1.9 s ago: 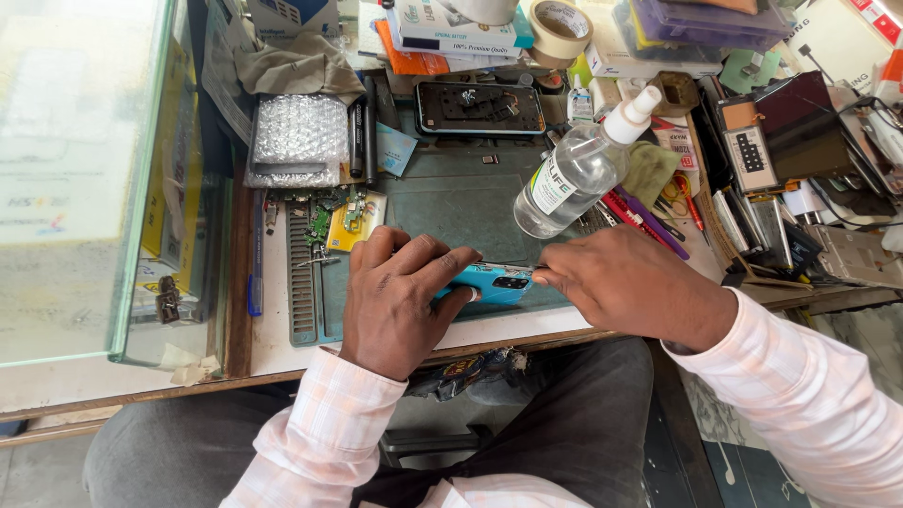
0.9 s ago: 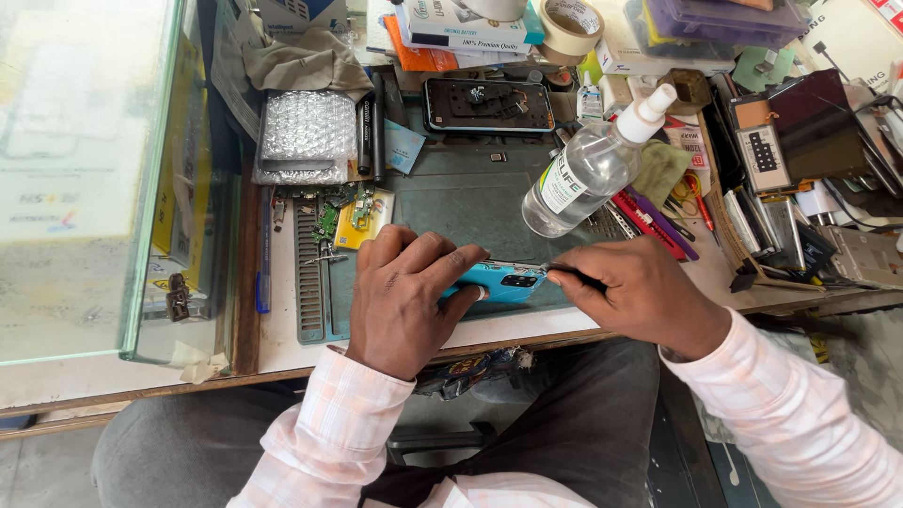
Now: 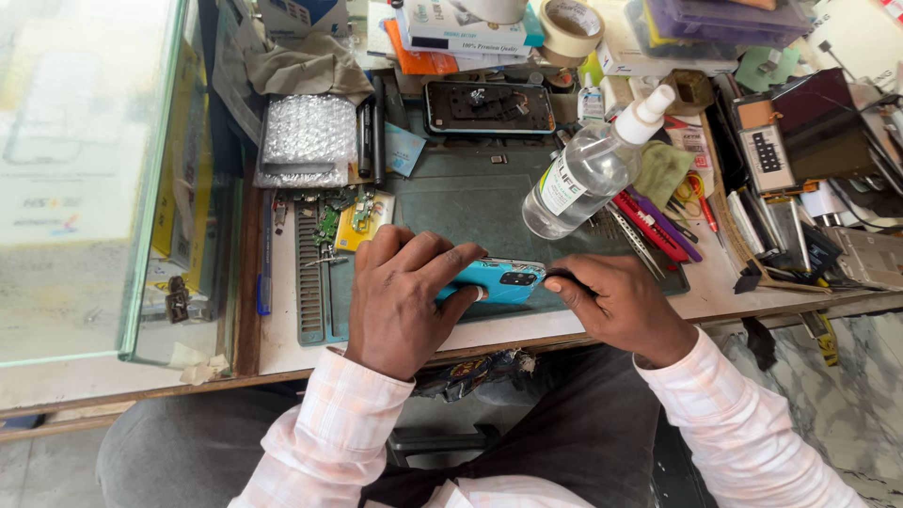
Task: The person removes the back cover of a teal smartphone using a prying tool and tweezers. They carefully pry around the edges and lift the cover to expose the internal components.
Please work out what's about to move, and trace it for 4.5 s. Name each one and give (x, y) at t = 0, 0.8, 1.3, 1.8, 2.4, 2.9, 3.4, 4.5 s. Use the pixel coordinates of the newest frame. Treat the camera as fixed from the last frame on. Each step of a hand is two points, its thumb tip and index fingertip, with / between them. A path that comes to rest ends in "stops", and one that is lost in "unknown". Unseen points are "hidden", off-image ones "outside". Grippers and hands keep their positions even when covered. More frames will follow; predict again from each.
teal smartphone: (473, 278) (469, 276) (468, 275) (467, 274) (462, 267) (457, 259) (453, 255) (454, 270)
flat black prying tool: (563, 278) (555, 288) (552, 290) (548, 294) (547, 292) (547, 281) (547, 267) (541, 285)
left hand: (476, 298)/(481, 251) (476, 296)/(476, 251) (476, 296)/(475, 249) (472, 294)/(473, 247) (468, 288)/(464, 241) (469, 278)/(460, 229) (482, 300)/(473, 207) (476, 320)/(469, 226)
right hand: (546, 287)/(550, 276) (538, 290)/(541, 275) (531, 292)/(536, 287) (528, 299)/(547, 299) (530, 304)/(541, 296) (531, 289)/(541, 283) (529, 275)/(545, 291) (526, 306)/(539, 313)

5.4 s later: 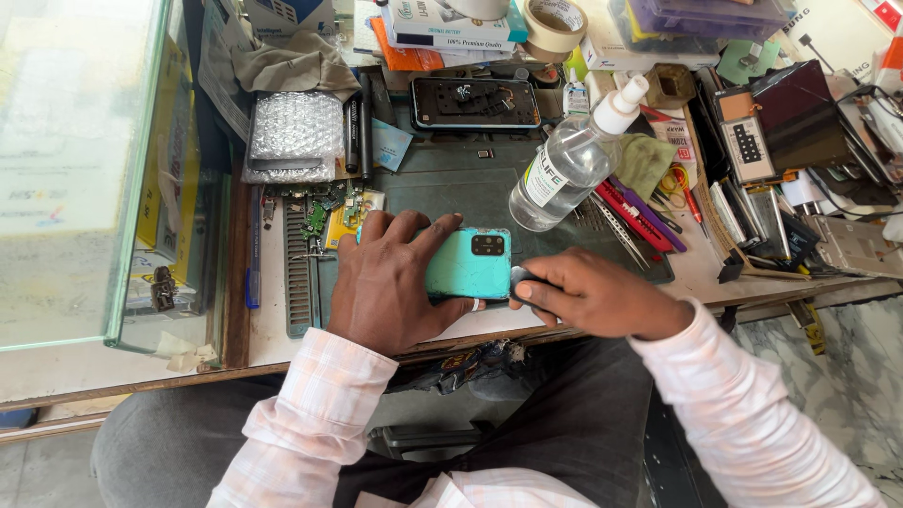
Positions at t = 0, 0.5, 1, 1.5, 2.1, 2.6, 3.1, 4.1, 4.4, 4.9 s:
teal smartphone: (440, 261) (435, 252) (431, 239) (432, 237) (439, 239) (439, 240) (437, 239) (448, 264) stops
flat black prying tool: (529, 279) (538, 226) (538, 226) (538, 226) (538, 226) (538, 226) (538, 226) (538, 226) (538, 226) (550, 280)
clear spray bottle: (569, 164) (569, 164) (642, 180) (574, 331) (556, 326) (555, 326) (555, 326) (564, 150) stops
left hand: (463, 308)/(453, 219) (460, 294)/(442, 212) (447, 280)/(428, 193) (446, 275)/(422, 188) (455, 280)/(427, 193) (459, 281)/(426, 196) (458, 280)/(424, 198) (460, 302)/(454, 223) (459, 302)/(454, 225) (457, 310)/(457, 226)
right hand: (516, 294)/(541, 312) (605, 181)/(644, 149) (606, 189)/(735, 105) (579, 322)/(630, 182) (518, 315)/(548, 213) (518, 314)/(547, 214) (516, 310)/(544, 215) (526, 156)/(644, 33) (545, 160)/(665, 61) (537, 285)/(540, 295)

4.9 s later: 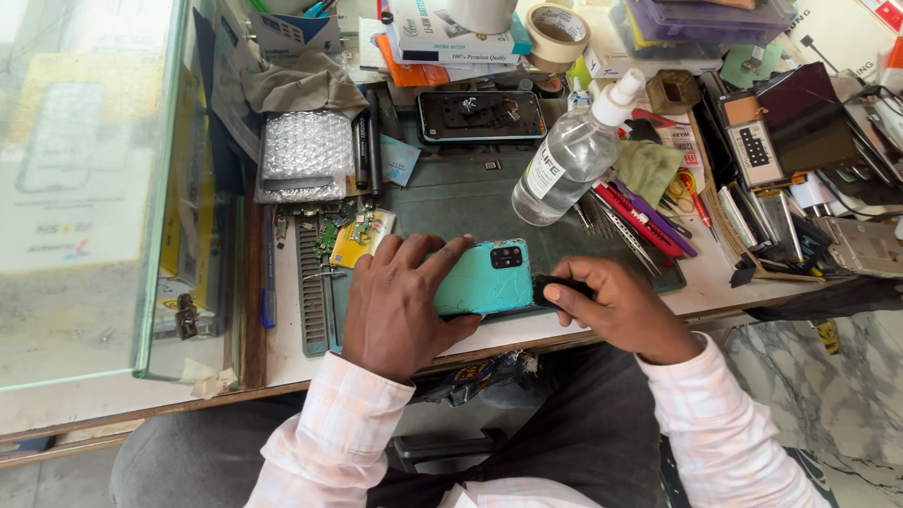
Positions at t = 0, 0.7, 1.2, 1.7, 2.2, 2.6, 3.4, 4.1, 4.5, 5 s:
right hand: (547, 294)/(550, 303) (520, 296)/(537, 290) (535, 298)/(537, 299) (539, 287)/(542, 306) (537, 291)/(534, 308) (535, 290)/(543, 308) (532, 304)/(532, 300) (529, 306)/(537, 308) (538, 310)/(542, 324) (530, 297)/(538, 324)

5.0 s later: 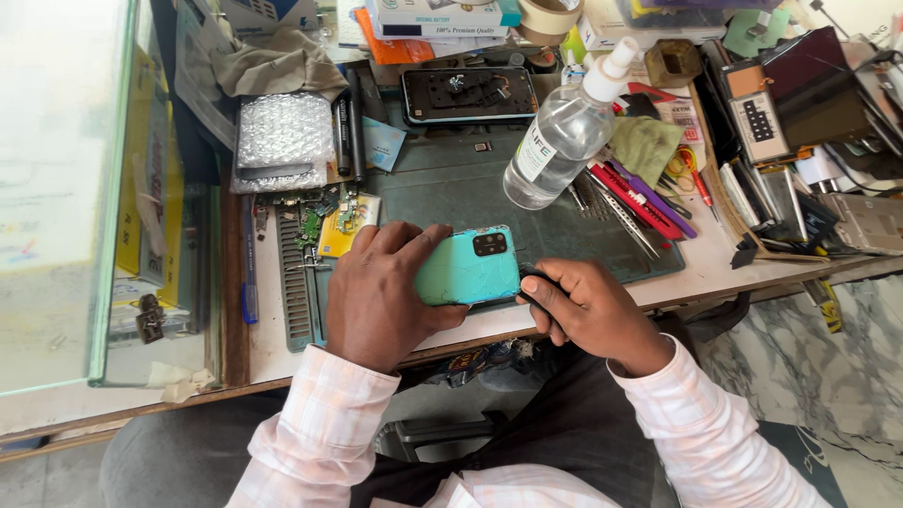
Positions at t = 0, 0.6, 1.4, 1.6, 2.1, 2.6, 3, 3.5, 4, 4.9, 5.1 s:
flat black prying tool: (540, 281) (539, 290) (533, 290) (532, 289) (525, 298) (538, 273) (520, 293) (521, 293) (522, 280) (496, 289) (491, 286)
left hand: (453, 314)/(444, 232) (447, 317)/(453, 240) (452, 319)/(445, 231) (450, 318)/(444, 232) (450, 312)/(444, 230) (454, 309)/(447, 227) (452, 308)/(442, 227) (452, 308)/(440, 225) (454, 295)/(436, 218) stops
right hand: (525, 283)/(534, 310) (525, 304)/(541, 315) (520, 296)/(527, 319) (516, 295)/(527, 322) (517, 301)/(524, 322) (529, 274)/(523, 296) (512, 285)/(517, 311) (515, 289)/(522, 317) (514, 281)/(505, 297) (489, 296)/(484, 308) (486, 291)/(483, 310)

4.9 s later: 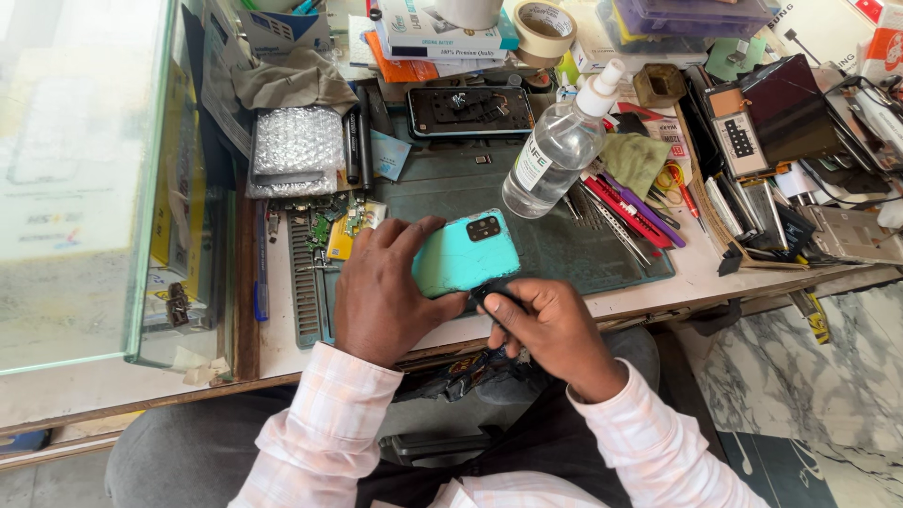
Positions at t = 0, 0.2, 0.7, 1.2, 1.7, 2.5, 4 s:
flat black prying tool: (495, 296) (490, 293) (490, 295) (485, 296) (483, 297) (497, 292) (514, 283)
right hand: (488, 303)/(483, 315) (485, 298)/(483, 317) (485, 297)/(478, 310) (483, 299)/(475, 312) (480, 301)/(474, 311) (485, 295)/(483, 314) (503, 288)/(496, 296)

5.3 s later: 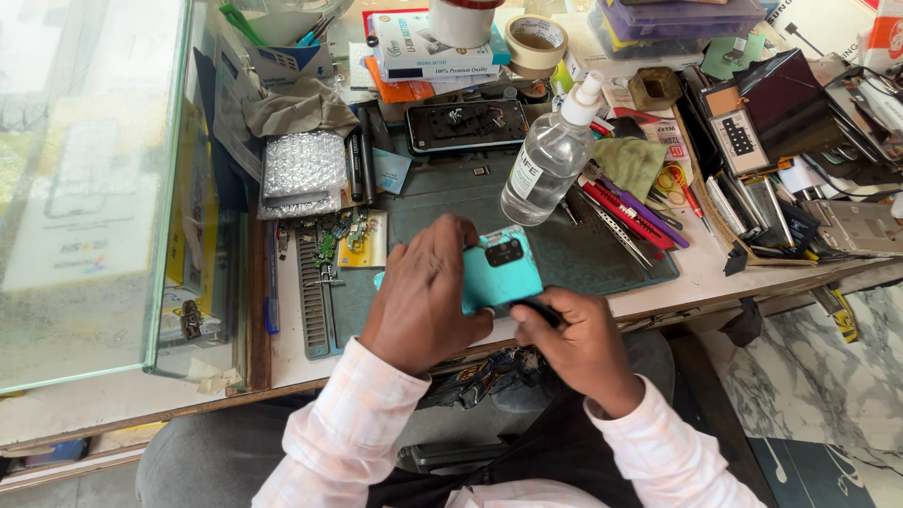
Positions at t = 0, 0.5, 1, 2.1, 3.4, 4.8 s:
teal smartphone: (468, 278) (475, 288) (471, 276) (476, 286) (481, 289) (408, 239)
flat black prying tool: (533, 309) (572, 273) (568, 263) (564, 273) (557, 276) (502, 307)
left hand: (486, 314)/(470, 240) (477, 308)/(498, 258) (479, 285)/(496, 253) (487, 300)/(492, 272) (487, 316)/(483, 288) (377, 240)/(393, 234)
right hand: (516, 315)/(518, 317) (559, 276)/(555, 274) (551, 259)/(555, 254) (551, 275)/(557, 270) (540, 282)/(546, 269) (493, 316)/(501, 325)

